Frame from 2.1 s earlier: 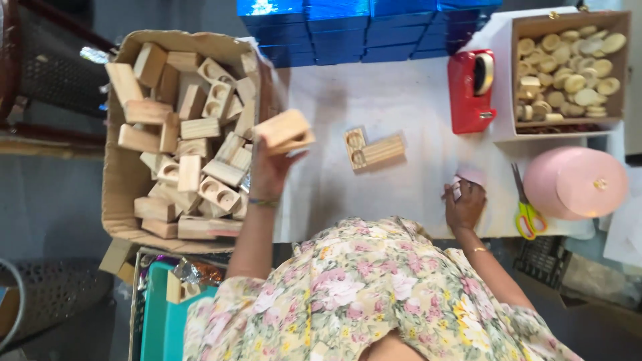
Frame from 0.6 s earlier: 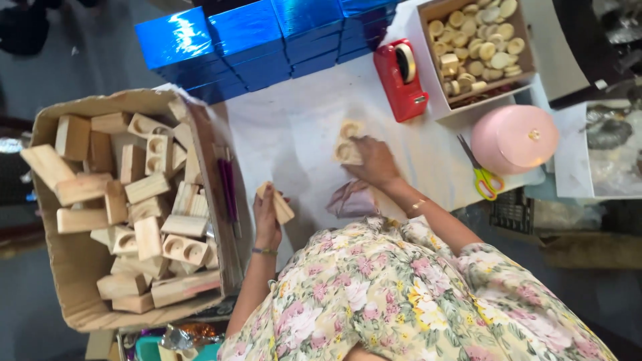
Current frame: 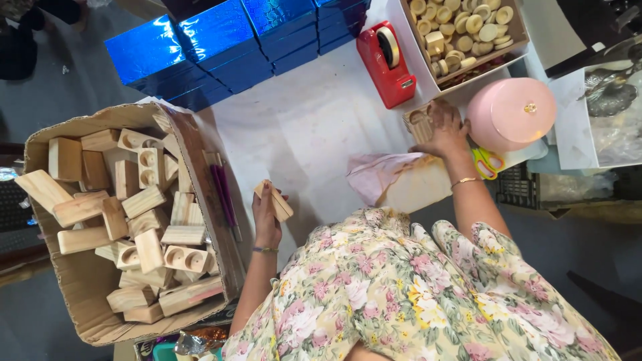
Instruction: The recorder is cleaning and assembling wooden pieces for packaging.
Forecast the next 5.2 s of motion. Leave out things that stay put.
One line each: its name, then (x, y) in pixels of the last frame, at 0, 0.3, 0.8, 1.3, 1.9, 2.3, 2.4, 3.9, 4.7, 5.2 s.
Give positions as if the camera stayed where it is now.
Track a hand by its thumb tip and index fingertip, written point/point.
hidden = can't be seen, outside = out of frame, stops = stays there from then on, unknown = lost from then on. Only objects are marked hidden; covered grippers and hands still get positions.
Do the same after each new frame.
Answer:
pair of light wooden blocks: (275, 201) (271, 205) (280, 203) (276, 196) (295, 176) (284, 183) (279, 174) (270, 170) (300, 175) (341, 175)
pair of wooden blocks with round holes: (421, 123) (423, 125) (419, 129) (420, 135) (421, 144) stops
pink cloth: (376, 174) (376, 174) (376, 174) (376, 174) (316, 156) (288, 181) (285, 191) (277, 187) (317, 164) (359, 175)
left hand: (265, 185)/(270, 185) (263, 191)/(267, 190) (269, 188)/(275, 186) (272, 188)/(263, 179) (278, 168)/(288, 156) (268, 179)/(285, 164) (260, 179)/(280, 164) (262, 181)/(276, 167) (291, 173)/(287, 160) (201, 130)/(171, 121)
right hand: (412, 149)/(436, 97) (432, 155)/(434, 102) (431, 152)/(426, 112) (402, 140)/(419, 116) (324, 176)/(318, 172) (292, 200)/(280, 178) (290, 209)/(275, 186) (278, 206)/(265, 179) (310, 190)/(303, 152) (350, 197)/(343, 175)

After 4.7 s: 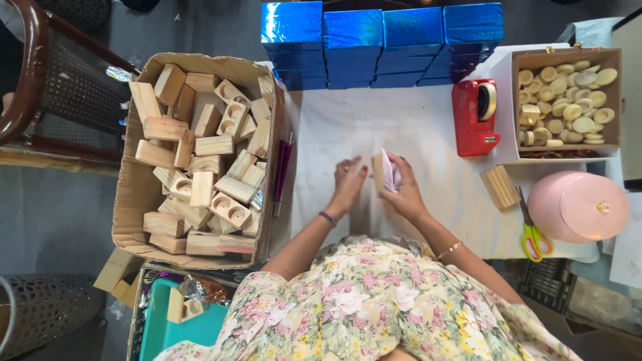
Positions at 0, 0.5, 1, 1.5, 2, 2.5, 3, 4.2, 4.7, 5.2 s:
pair of light wooden blocks: (378, 173) (408, 192) (411, 196) (412, 193) (410, 197) (412, 197) (413, 194) (364, 163) (358, 167) (369, 176)
pink cloth: (389, 172) (418, 200) (419, 206) (421, 204) (420, 208) (421, 209) (423, 204) (380, 170) (367, 171) (380, 174)
left hand: (363, 171)/(361, 159) (294, 105)/(274, 88) (306, 106)/(275, 89) (308, 103)/(281, 90) (278, 90)/(289, 80) (280, 100)/(288, 88) (309, 97)/(278, 87) (361, 158)/(371, 159) (357, 166)/(366, 159) (365, 172)/(376, 164)
right hand: (382, 190)/(389, 155) (407, 214)/(411, 191) (409, 219)/(413, 195) (410, 218)/(414, 193) (408, 221)/(413, 196) (410, 221)/(415, 197) (411, 218)/(415, 194) (369, 187)/(374, 165) (365, 189)/(368, 158) (379, 190)/(395, 156)

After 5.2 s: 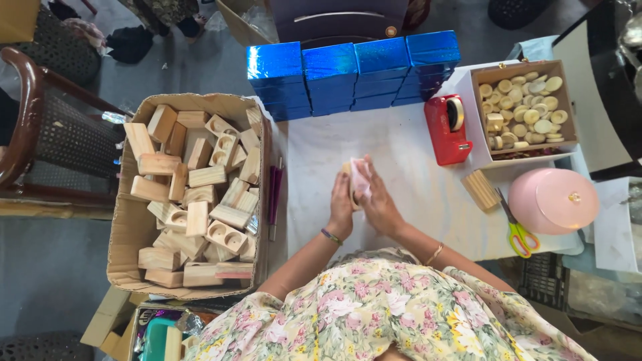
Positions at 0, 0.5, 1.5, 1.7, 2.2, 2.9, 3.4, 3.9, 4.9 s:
pair of light wooden blocks: (350, 180) (352, 184) (365, 200) (354, 193) (374, 187) (364, 195) (359, 194) (361, 192) (365, 188)
pink cloth: (360, 178) (367, 173) (359, 164) (362, 170) (385, 170) (370, 186) (371, 183) (369, 180) (379, 178)
left hand: (346, 176)/(355, 169) (344, 175)/(355, 169) (345, 173)/(364, 174) (334, 168)/(364, 171) (380, 200)/(381, 190) (374, 204)/(373, 193) (368, 202)/(368, 190) (370, 200)/(363, 179) (373, 197)/(363, 186)
right hand: (360, 189)/(371, 157) (366, 179)/(374, 153) (360, 174)/(354, 156) (366, 179)/(366, 153) (383, 167)/(379, 169) (372, 181)/(362, 170) (363, 181)/(369, 183) (363, 180)/(365, 171) (373, 178)/(377, 180)

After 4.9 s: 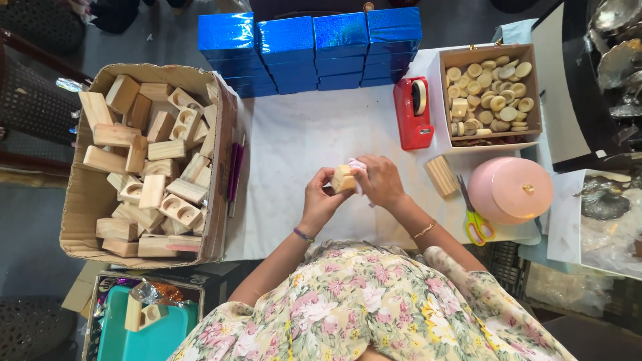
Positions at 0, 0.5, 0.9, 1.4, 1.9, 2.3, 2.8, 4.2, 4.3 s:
pair of light wooden blocks: (344, 178) (344, 175) (348, 172) (328, 162) (331, 178) (340, 190) (331, 182) (346, 178) (344, 181)
pink cloth: (358, 168) (361, 163) (366, 159) (345, 172) (341, 174) (340, 155) (338, 163) (365, 170) (363, 172)
left hand: (351, 188)/(342, 176) (349, 184)/(341, 171) (352, 181)/(342, 170) (329, 161)/(325, 146) (323, 161)/(341, 159) (314, 162)/(335, 163) (303, 152)/(320, 142) (362, 193)/(347, 182) (361, 196)/(348, 186)
right hand: (351, 169)/(357, 170) (357, 164)/(358, 161) (365, 155)/(360, 156) (345, 172)/(343, 159) (342, 163)/(337, 148) (345, 164)/(343, 140) (337, 171)/(335, 151) (356, 178)/(357, 166) (356, 179)/(358, 166)

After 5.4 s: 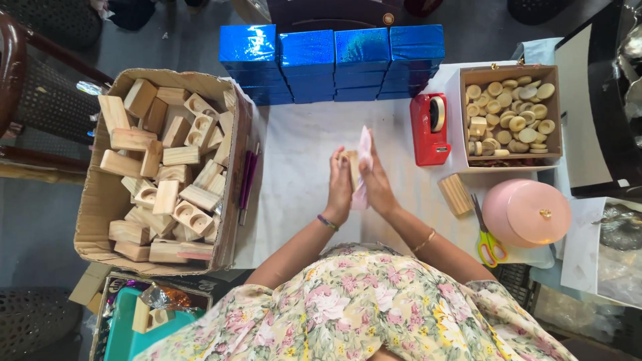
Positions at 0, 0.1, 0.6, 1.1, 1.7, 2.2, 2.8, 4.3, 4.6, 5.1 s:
pair of light wooden blocks: (350, 166) (339, 160) (342, 156) (353, 166) (356, 179) (347, 161) (348, 179) (354, 176) stops
pink cloth: (363, 163) (351, 176) (357, 170) (370, 150) (366, 147) (358, 162) (346, 158) (362, 153) (356, 154) (363, 150)
left hand: (345, 159)/(347, 147) (328, 149)/(342, 143) (340, 144)/(353, 146) (358, 159)/(366, 158) (355, 162)/(363, 164) (340, 154)/(354, 153) (367, 190)/(356, 167) (368, 191)/(364, 174) (358, 187)/(358, 171) (359, 186)/(356, 163)
right hand: (365, 160)/(370, 137) (353, 178)/(360, 148) (361, 170)/(363, 144) (377, 152)/(377, 128) (376, 147)/(366, 132) (358, 160)/(365, 129) (351, 166)/(342, 155) (370, 155)/(367, 147) (354, 165)/(344, 151) (360, 158)/(350, 148)

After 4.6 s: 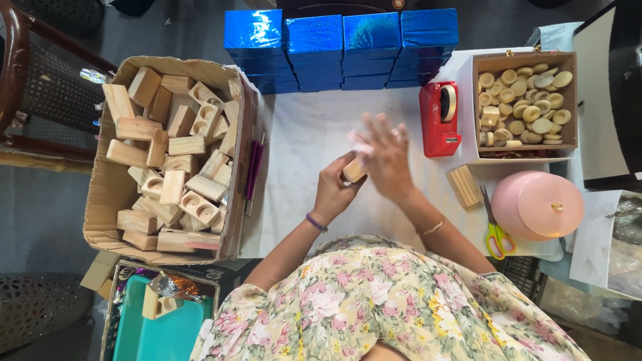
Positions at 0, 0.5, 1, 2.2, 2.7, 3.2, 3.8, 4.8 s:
pair of light wooden blocks: (355, 169) (357, 168) (358, 168) (360, 175) (339, 146) (338, 152) (338, 147) (332, 148)
pink cloth: (360, 144) (367, 141) (369, 138) (359, 154) (343, 167) (344, 167) (346, 157) (342, 166)
left hand: (362, 179)/(362, 163) (363, 177)/(360, 154) (364, 178)/(360, 155) (372, 184)/(364, 173) (326, 149)/(341, 144) (325, 143)/(347, 140) (329, 142)/(343, 138) (322, 146)/(334, 142)
right hand: (358, 156)/(348, 141) (364, 149)/(354, 138) (370, 138)/(366, 124) (362, 147)/(359, 146) (348, 177)/(342, 150) (348, 181)/(343, 151) (345, 167)/(345, 135) (341, 173)/(344, 143)

